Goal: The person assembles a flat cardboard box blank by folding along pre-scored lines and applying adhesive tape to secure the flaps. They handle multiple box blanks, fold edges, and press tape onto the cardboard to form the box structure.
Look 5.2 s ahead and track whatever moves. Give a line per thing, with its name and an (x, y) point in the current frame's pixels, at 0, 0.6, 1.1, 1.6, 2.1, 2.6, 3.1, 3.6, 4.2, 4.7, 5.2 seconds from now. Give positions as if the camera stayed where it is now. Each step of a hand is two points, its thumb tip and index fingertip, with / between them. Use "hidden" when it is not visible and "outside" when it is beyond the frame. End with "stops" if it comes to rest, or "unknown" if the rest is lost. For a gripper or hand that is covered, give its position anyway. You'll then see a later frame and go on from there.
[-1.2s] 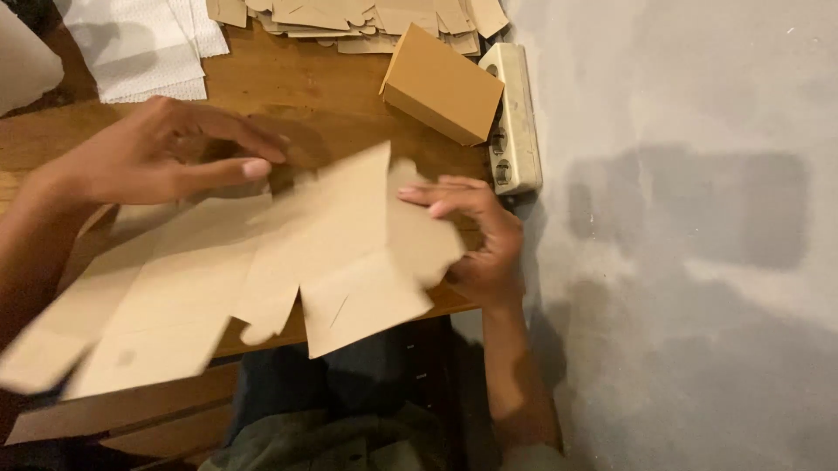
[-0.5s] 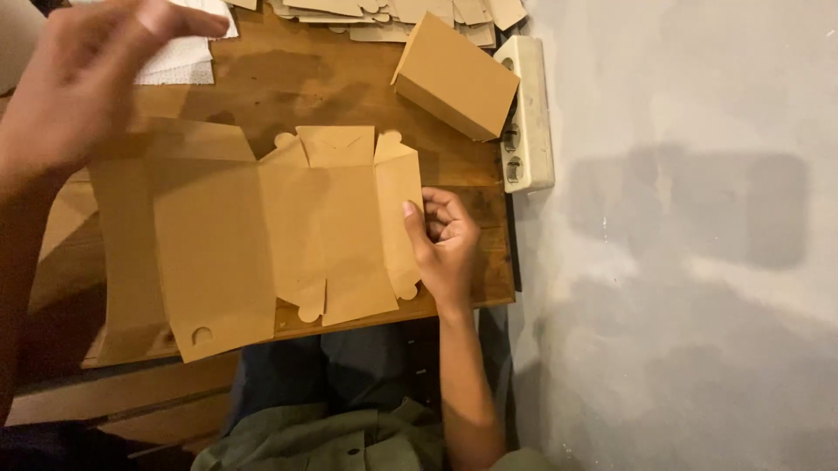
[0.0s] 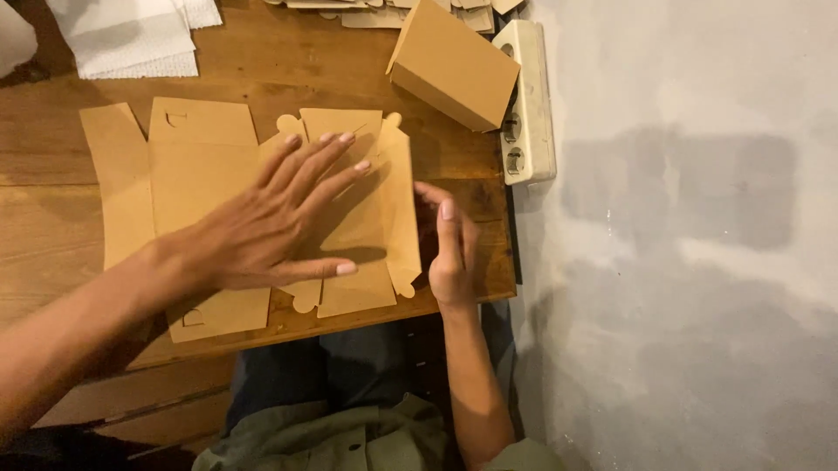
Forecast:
left hand: (351, 272)/(368, 164) (358, 274)/(323, 195) (359, 267)/(325, 195) (361, 267)/(328, 205) (361, 266)/(326, 202) (360, 268)/(333, 201) (360, 266)/(335, 198) (361, 269)/(337, 198) (358, 268)/(334, 199) stops
right hand: (445, 209)/(414, 189) (402, 211)/(377, 188) (382, 236)/(399, 226) (380, 217)/(404, 209) (373, 157)/(394, 160) (380, 222)/(393, 226) (384, 249)/(397, 255) (371, 168)/(388, 171) (378, 192)/(391, 193) (387, 251)/(399, 253) (380, 212)/(396, 210)

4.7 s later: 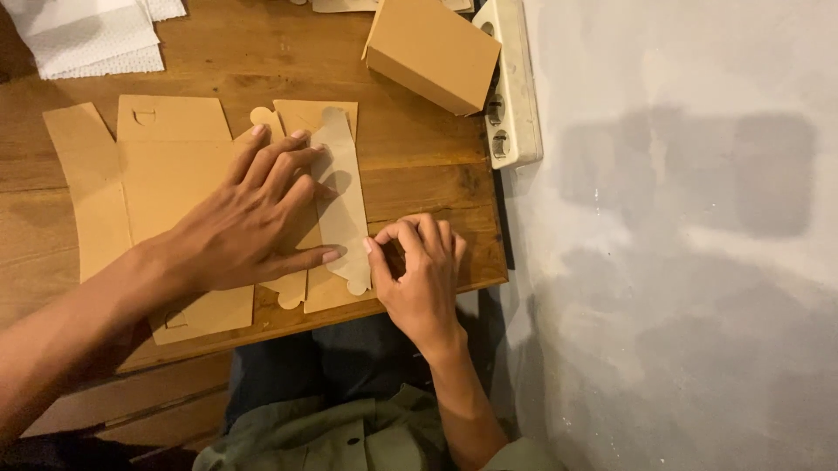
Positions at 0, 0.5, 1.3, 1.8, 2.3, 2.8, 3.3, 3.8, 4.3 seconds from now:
flat brown cardboard box blank: (227, 205) (226, 206) (226, 208) (227, 208) (226, 206) (224, 205) (224, 214) (219, 221) (234, 257)
left hand: (340, 259)/(302, 196) (340, 262)/(306, 192) (337, 261)/(310, 191) (339, 262)/(308, 193) (339, 261)/(312, 189) (336, 259)/(311, 191) (286, 206)/(281, 140) (269, 183)/(252, 136) (180, 79)/(222, 105)
right hand: (368, 243)/(381, 244) (360, 203)/(376, 201) (355, 178)/(370, 181) (364, 245)/(376, 248) (349, 176)/(372, 178) (347, 146)/(364, 151) (358, 233)/(375, 235) (375, 222)/(346, 216) (456, 207)/(478, 180)

